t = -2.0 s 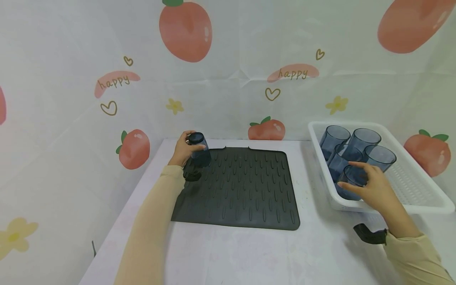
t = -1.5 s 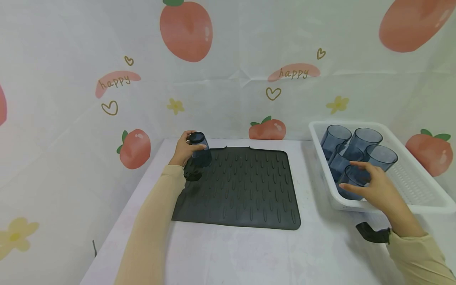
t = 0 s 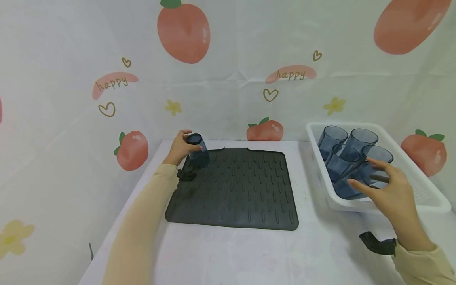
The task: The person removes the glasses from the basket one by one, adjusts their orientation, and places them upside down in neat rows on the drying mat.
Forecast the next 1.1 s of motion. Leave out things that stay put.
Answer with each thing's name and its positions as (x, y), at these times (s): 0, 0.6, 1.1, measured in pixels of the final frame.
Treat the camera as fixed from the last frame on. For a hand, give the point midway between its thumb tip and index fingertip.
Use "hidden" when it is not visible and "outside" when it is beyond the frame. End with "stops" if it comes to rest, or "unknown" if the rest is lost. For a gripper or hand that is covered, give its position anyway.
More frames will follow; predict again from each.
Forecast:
blue translucent glass: (358, 180) (362, 175) (362, 171)
right hand: (360, 171) (366, 166) (367, 163)

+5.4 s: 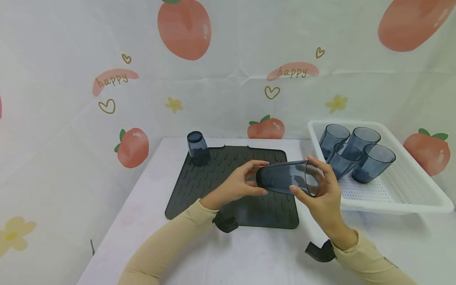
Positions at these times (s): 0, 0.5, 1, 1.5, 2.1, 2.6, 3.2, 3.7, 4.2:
blue translucent glass: (287, 178) (286, 178) (283, 177) (278, 177) (275, 179) (269, 184) (259, 178) (255, 175) (251, 166)
left hand: (266, 178) (267, 181) (265, 182) (258, 175) (259, 170) (262, 170) (255, 165) (252, 163) (248, 155)
right hand: (299, 174) (298, 173) (297, 172) (291, 180) (281, 187) (275, 190) (275, 202) (275, 209) (275, 212)

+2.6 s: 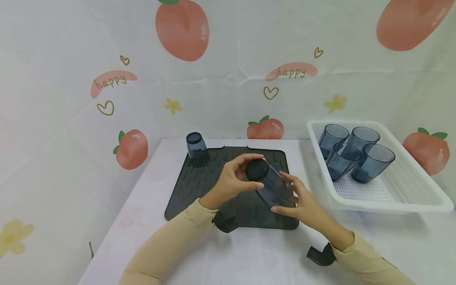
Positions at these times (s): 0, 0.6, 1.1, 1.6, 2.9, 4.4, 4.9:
blue translucent glass: (269, 184) (258, 179) (254, 176) (250, 167) (238, 143) (231, 147) (231, 150)
left hand: (261, 170) (255, 166) (251, 163) (247, 156) (237, 129) (231, 133) (231, 136)
right hand: (275, 191) (275, 203) (275, 209) (275, 213) (275, 215) (276, 220) (276, 221)

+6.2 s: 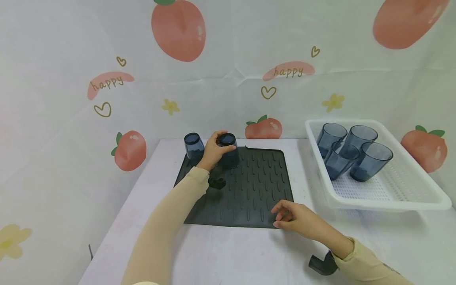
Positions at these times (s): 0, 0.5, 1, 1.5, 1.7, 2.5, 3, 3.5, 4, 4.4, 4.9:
right hand: (271, 221) (272, 222) (272, 221) (272, 220) (272, 219) (282, 204) (298, 184) (329, 163) (362, 141) (375, 129) (386, 123)

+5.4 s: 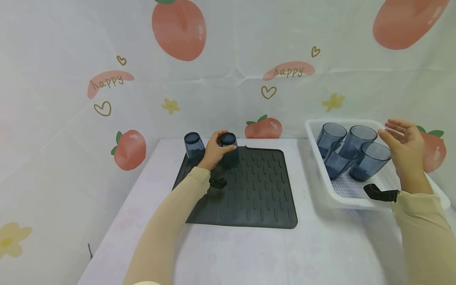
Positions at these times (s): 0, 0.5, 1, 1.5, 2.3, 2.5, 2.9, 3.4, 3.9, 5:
right hand: (384, 126) (381, 130) (373, 134) (370, 136) (370, 146) (369, 146) (369, 146) (372, 147) (372, 148) (379, 152)

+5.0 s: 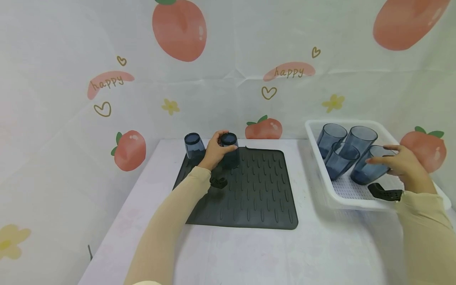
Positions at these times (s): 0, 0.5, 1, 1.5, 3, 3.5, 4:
blue translucent glass: (373, 165) (382, 152) (397, 146) (405, 139) (358, 133) (335, 141) hidden
right hand: (379, 153) (392, 140) (408, 137) (419, 129) (370, 127) (345, 135) unknown

